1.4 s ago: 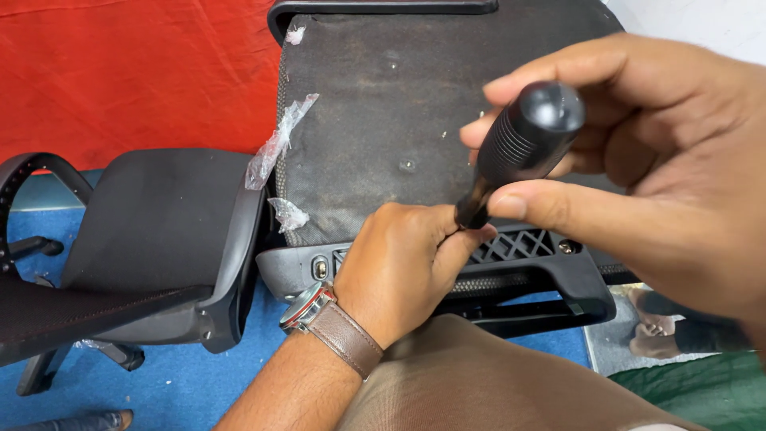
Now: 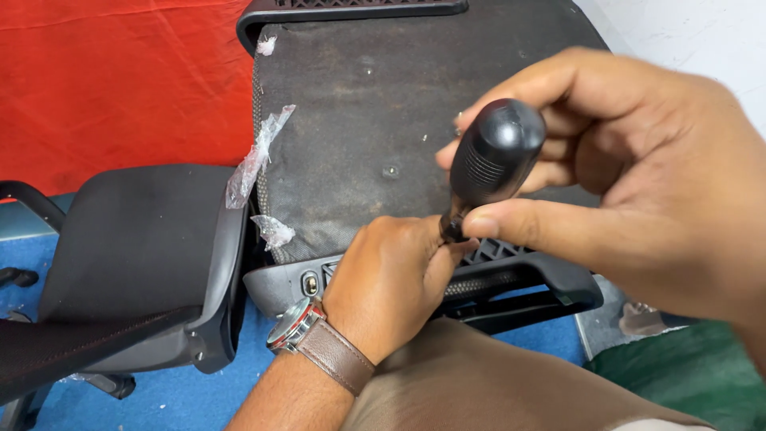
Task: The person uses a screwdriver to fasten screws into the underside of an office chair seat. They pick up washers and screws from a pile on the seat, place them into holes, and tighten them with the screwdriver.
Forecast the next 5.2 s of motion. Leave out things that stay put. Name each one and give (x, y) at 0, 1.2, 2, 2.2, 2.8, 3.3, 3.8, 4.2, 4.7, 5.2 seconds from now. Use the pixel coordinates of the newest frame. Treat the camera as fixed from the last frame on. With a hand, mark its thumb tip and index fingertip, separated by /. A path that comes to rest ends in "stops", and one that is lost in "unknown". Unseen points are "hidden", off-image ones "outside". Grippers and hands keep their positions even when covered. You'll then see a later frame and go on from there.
black-handled screwdriver: (481, 177) (486, 197) (472, 199) (475, 198) (490, 179) (485, 176) (504, 171) (509, 168) (518, 170) (506, 173)
left hand: (464, 246)/(465, 241) (453, 251)/(455, 247) (459, 248)/(450, 250) (448, 247)/(446, 250) (460, 247)/(458, 248) (465, 248)/(453, 245) (471, 241)/(475, 231) (475, 238)/(467, 234) (481, 239)/(463, 244) (476, 240)/(468, 240)
right hand: (479, 222)/(468, 133) (455, 245)/(490, 149) (469, 263)/(455, 150) (466, 247)/(464, 147) (457, 231)/(491, 144) (483, 214)/(485, 123) (494, 207)/(524, 115) (497, 198)/(502, 106) (475, 195)/(511, 106) (487, 217)/(475, 131)

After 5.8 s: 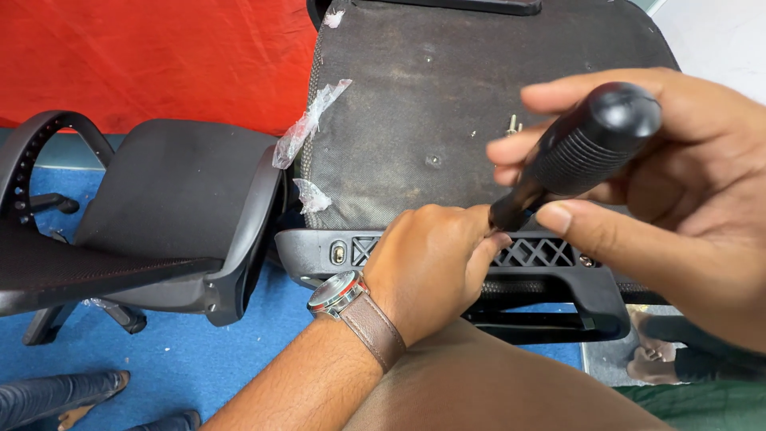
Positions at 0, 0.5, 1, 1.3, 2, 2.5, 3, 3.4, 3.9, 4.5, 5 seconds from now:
black-handled screwdriver: (554, 165) (562, 169) (555, 166) (557, 170) (553, 172) (573, 163) (580, 159) (663, 166) (705, 193) (700, 199) (666, 195)
silver screw: (512, 123) (512, 123) (512, 123) (512, 123) (512, 123) (512, 123) (512, 123) (512, 123) (512, 123) (504, 141) (449, 166)
left hand: (506, 235)/(493, 238) (502, 239)/(493, 241) (499, 238)/(491, 237) (498, 235)/(495, 234) (499, 248)/(487, 239) (498, 240)/(501, 227) (494, 243)/(498, 230) (507, 257)/(505, 233) (520, 163)/(523, 148) (502, 156)/(507, 146) (470, 182)/(466, 168)
right hand: (553, 213)/(550, 122) (544, 207)/(549, 126) (548, 216)/(536, 127) (536, 228)/(547, 128) (540, 217)/(546, 139) (544, 205)/(559, 111) (555, 215)/(555, 142) (668, 172)/(694, 111) (689, 209)/(746, 153) (678, 205)/(727, 158) (647, 205)/(691, 157)

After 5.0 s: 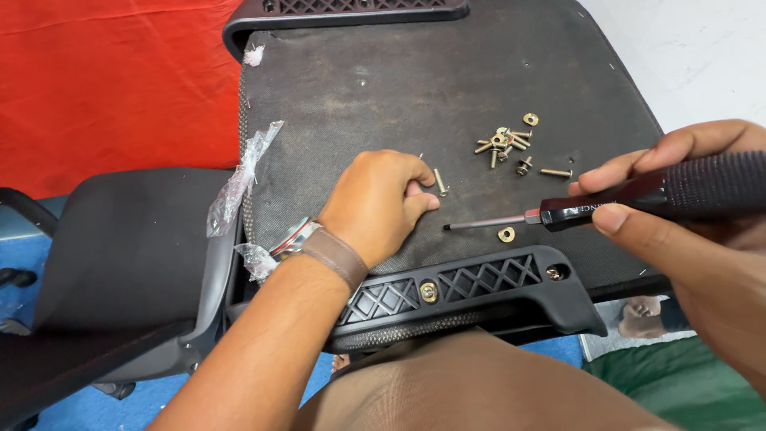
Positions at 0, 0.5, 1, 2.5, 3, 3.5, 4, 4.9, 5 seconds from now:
black-handled screwdriver: (628, 201) (572, 208) (517, 208) (505, 221) (503, 220) (472, 231) (444, 234) (402, 228) (386, 239)
silver screw: (408, 198) (325, 264) (266, 287) (313, 302) (314, 305) (313, 309) (316, 308) (310, 314) (310, 319)
left hand: (435, 203)/(429, 187) (331, 259)/(341, 271) (289, 301)/(290, 281) (338, 314)/(335, 292) (338, 316)/(337, 291) (343, 321)/(337, 298) (346, 319)/(337, 300) (347, 325)/(335, 296) (347, 325)/(338, 300)
right hand: (611, 212)/(646, 161) (561, 217)/(594, 159) (510, 221)/(532, 160) (498, 234)/(517, 171) (502, 233)/(518, 161) (459, 241)/(473, 170) (430, 249)/(437, 167) (393, 259)/(389, 177) (372, 277)/(371, 199)

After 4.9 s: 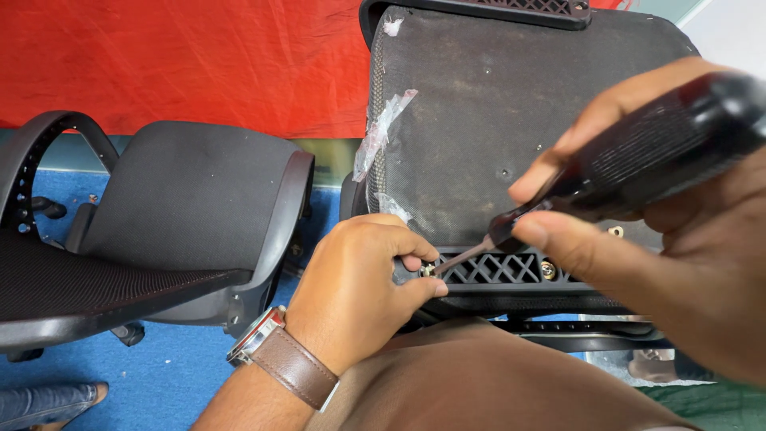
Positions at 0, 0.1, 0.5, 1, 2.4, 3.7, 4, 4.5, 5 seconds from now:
black-handled screwdriver: (574, 192) (564, 198) (567, 198) (552, 188) (529, 178) (538, 182) (528, 189) (502, 178) (505, 180)
left hand: (440, 292)/(429, 263) (442, 291)/(432, 267) (436, 271)/(433, 256) (437, 269)/(442, 253) (431, 274)/(432, 251) (436, 283)/(437, 259) (438, 273)/(436, 262) (447, 268)/(443, 256) (447, 270)/(441, 262)
right hand: (550, 221)/(576, 142) (531, 234)/(561, 158) (525, 229)/(575, 145) (513, 218)/(564, 135) (506, 218)/(504, 151) (468, 216)/(529, 171) (483, 245)/(488, 140) (484, 228)/(495, 151) (505, 244)/(493, 125)

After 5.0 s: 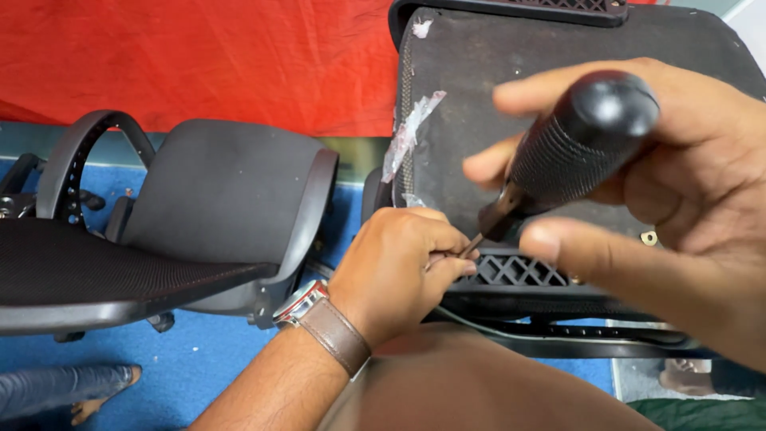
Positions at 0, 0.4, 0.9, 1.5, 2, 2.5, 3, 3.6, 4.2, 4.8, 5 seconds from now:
black-handled screwdriver: (539, 177) (562, 170) (582, 205) (547, 182) (561, 175) (579, 177) (548, 169) (543, 165) (563, 167) (587, 196) (578, 181)
left hand: (471, 268)/(466, 260) (469, 269)/(470, 257) (472, 270)/(466, 255) (470, 266)/(468, 254) (471, 267)/(472, 255) (472, 265)/(469, 254) (467, 266)/(471, 254) (464, 266)/(473, 252) (483, 262)/(478, 248) (460, 276)/(475, 248) (463, 274)/(473, 244)
right hand: (537, 242)/(528, 121) (521, 208)/(592, 114) (519, 239)/(520, 121) (537, 227)/(520, 126) (504, 225)/(552, 134) (537, 221)/(528, 135) (521, 223)/(538, 114) (519, 218)/(550, 119) (496, 209)/(566, 106) (525, 240)/(565, 155) (533, 233)/(564, 155)

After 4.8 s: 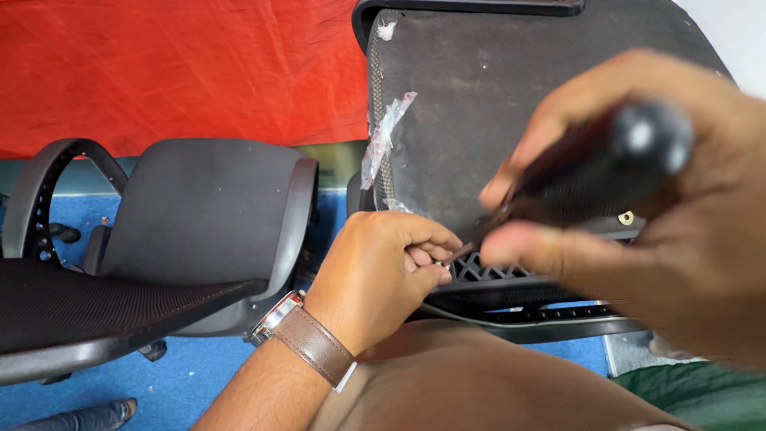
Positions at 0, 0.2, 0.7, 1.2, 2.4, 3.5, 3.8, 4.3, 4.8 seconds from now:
black-handled screwdriver: (551, 192) (542, 177) (551, 193) (513, 175) (517, 214) (536, 159) (521, 154) (506, 150) (517, 224)
left hand: (444, 277)/(456, 247) (446, 275)/(453, 243) (450, 271)/(452, 252) (448, 267)/(451, 251) (460, 275)/(456, 258) (454, 261)/(464, 243) (453, 263)/(448, 244) (448, 261)/(450, 245) (444, 274)/(453, 253)
right hand: (497, 239)/(527, 153) (505, 231)/(526, 152) (515, 229)/(504, 152) (494, 231)/(491, 137) (511, 268)/(483, 188) (475, 207)/(535, 156) (472, 219)/(490, 139) (469, 223)/(493, 164) (514, 272)/(489, 188)

